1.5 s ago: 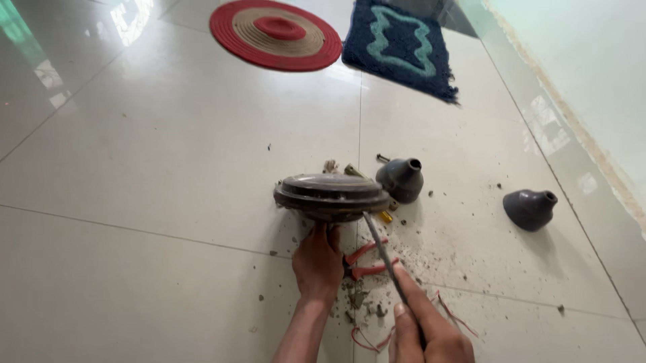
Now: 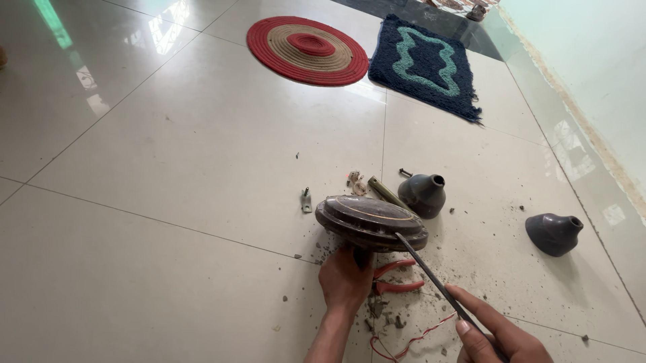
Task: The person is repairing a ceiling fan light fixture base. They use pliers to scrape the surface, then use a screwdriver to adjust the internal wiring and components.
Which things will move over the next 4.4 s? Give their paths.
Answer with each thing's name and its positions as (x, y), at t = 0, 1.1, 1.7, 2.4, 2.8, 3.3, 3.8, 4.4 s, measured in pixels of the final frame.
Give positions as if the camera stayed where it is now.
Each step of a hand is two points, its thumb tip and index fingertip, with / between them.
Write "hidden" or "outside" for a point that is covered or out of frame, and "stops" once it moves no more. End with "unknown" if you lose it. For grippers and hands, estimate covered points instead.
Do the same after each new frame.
round dark metal fan motor housing: (370, 224) (350, 227) (337, 267) (336, 274) (338, 276) (339, 275) (338, 272) (338, 270)
black loop-handled screwdriver: (452, 300) (448, 231) (410, 203) (406, 182) (402, 183) (401, 182) (392, 169) (383, 176)
left hand: (372, 249)/(362, 256) (345, 228)/(324, 248) (347, 253)/(321, 255) (346, 247)/(334, 229) (353, 247)/(342, 229) (355, 247)/(344, 227) (352, 238)/(343, 228) (351, 237)/(342, 223)
right hand: (464, 327)/(459, 297) (459, 240)/(444, 221) (423, 207)/(419, 200) (455, 123)/(435, 165) (442, 126)/(431, 166) (442, 127)/(432, 167) (406, 131)/(390, 168) (377, 172)/(379, 165)

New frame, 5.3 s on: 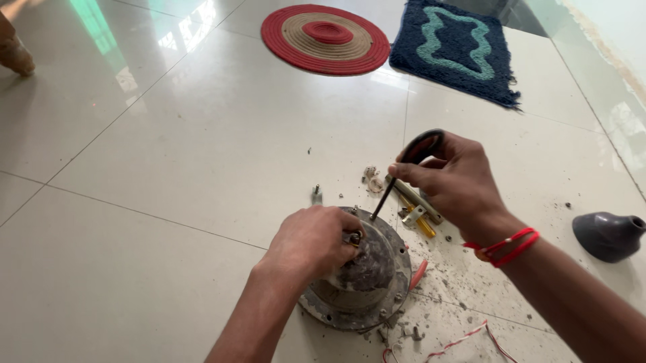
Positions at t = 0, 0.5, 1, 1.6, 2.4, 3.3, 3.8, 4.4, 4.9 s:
round dark metal fan motor housing: (354, 269) (346, 268) (339, 268) (334, 265) (336, 267) (338, 268) stops
black loop-handled screwdriver: (399, 171) (384, 183) (376, 169) (379, 172) (395, 175) (395, 172) (393, 174) (386, 169) (378, 168)
left hand: (353, 260)/(360, 239) (350, 243)/(341, 240) (343, 241)/(343, 228) (338, 243)/(334, 238) (342, 243)/(341, 240) (346, 244)/(344, 241) (350, 243)/(348, 238) stops
right hand: (395, 172)/(402, 166) (374, 170)/(396, 136) (358, 153)/(380, 131) (389, 164)/(388, 119) (404, 139)/(411, 107) (421, 142)/(408, 143) (396, 147)/(410, 144) (401, 84)/(391, 124) (388, 125)/(397, 121)

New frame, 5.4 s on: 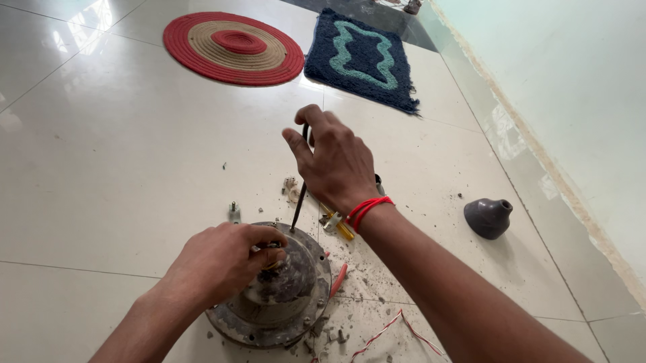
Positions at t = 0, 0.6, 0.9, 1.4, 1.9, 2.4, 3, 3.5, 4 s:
black loop-handled screwdriver: (305, 182) (317, 180) (316, 177) (303, 185) (286, 206) hidden hidden hidden hidden
left hand: (280, 257)/(279, 251) (279, 256)/(280, 251) (279, 259)/(278, 254) (281, 261)/(279, 256) (286, 263)/(284, 257) (289, 265)/(290, 259) (289, 262)/(288, 259) (290, 266)/(287, 262) (280, 271)/(259, 272)
right hand: (292, 134)/(305, 132) (323, 120)/(311, 125) (325, 122)/(321, 129) (290, 146)/(300, 128) (273, 210)/(274, 193) (306, 226)/(318, 232) (299, 228)/(298, 227) (293, 228)/(299, 224) (292, 226)/(299, 225)

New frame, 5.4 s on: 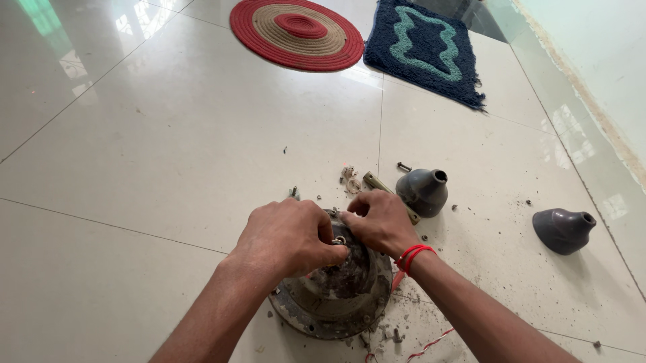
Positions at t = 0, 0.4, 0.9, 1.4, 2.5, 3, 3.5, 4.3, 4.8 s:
left hand: (338, 258)/(319, 257) (337, 257)/(319, 255) (342, 259)/(324, 254) (340, 258)/(323, 258) (344, 255)/(327, 255) (342, 256)/(328, 252) (342, 255)/(329, 254) (348, 255)/(336, 247) (355, 256)/(325, 259)
right hand: (349, 216)/(354, 217) (357, 216)/(343, 212) (343, 210)/(343, 208) (337, 212)/(343, 213) (331, 213)/(339, 211) (338, 210)/(340, 210) (335, 212)/(342, 210) (346, 214)/(347, 211) (344, 209)/(347, 208)

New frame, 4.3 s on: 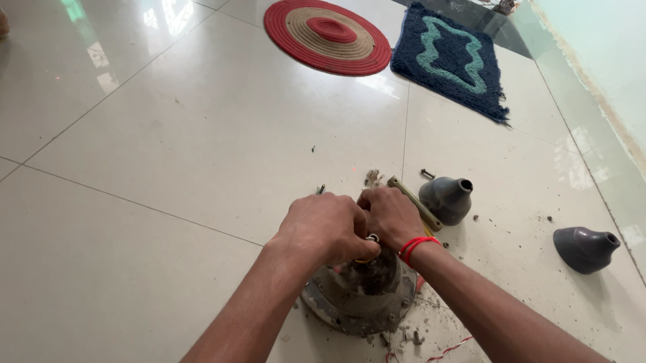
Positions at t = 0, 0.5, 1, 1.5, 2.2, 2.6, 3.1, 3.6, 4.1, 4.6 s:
round dark metal fan motor housing: (358, 273) (360, 272) (361, 273) (362, 273) (361, 272) (358, 271) (354, 266) (346, 256) stops
black loop-handled screwdriver: hidden hidden hidden hidden (438, 267) (424, 253) (438, 219) (425, 238) (434, 248) (432, 260)
left hand: (369, 255)/(356, 247) (375, 257)/(344, 258) (380, 261)/(333, 261) (381, 260)/(334, 264) (381, 260)/(335, 256) (378, 258)/(335, 265) (372, 253)/(330, 268) (391, 309)/(381, 283) (389, 305)/(384, 278) (383, 306)/(384, 278)
right hand: (364, 216)/(365, 214) (362, 211)/(365, 210) (363, 211)/(367, 213) (361, 212)/(362, 210) (413, 217)/(411, 219) (412, 251)/(415, 238) (429, 203)/(433, 198) (413, 220)/(429, 167) (420, 224)/(455, 181) (416, 233)/(452, 194)

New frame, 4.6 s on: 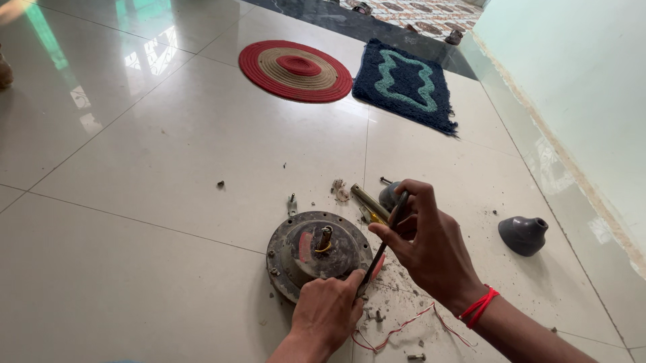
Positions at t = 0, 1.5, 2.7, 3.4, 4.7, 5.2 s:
left hand: (359, 302)/(358, 277) (368, 288)/(355, 290) (366, 283)/(357, 290) (361, 287)/(352, 284) (349, 289)/(349, 284) (352, 286)/(346, 281)
right hand: (375, 228)/(400, 192) (374, 235)/(373, 221) (413, 225)/(414, 241) (366, 209)/(360, 205) (379, 201)/(371, 214) (373, 192)/(365, 212)

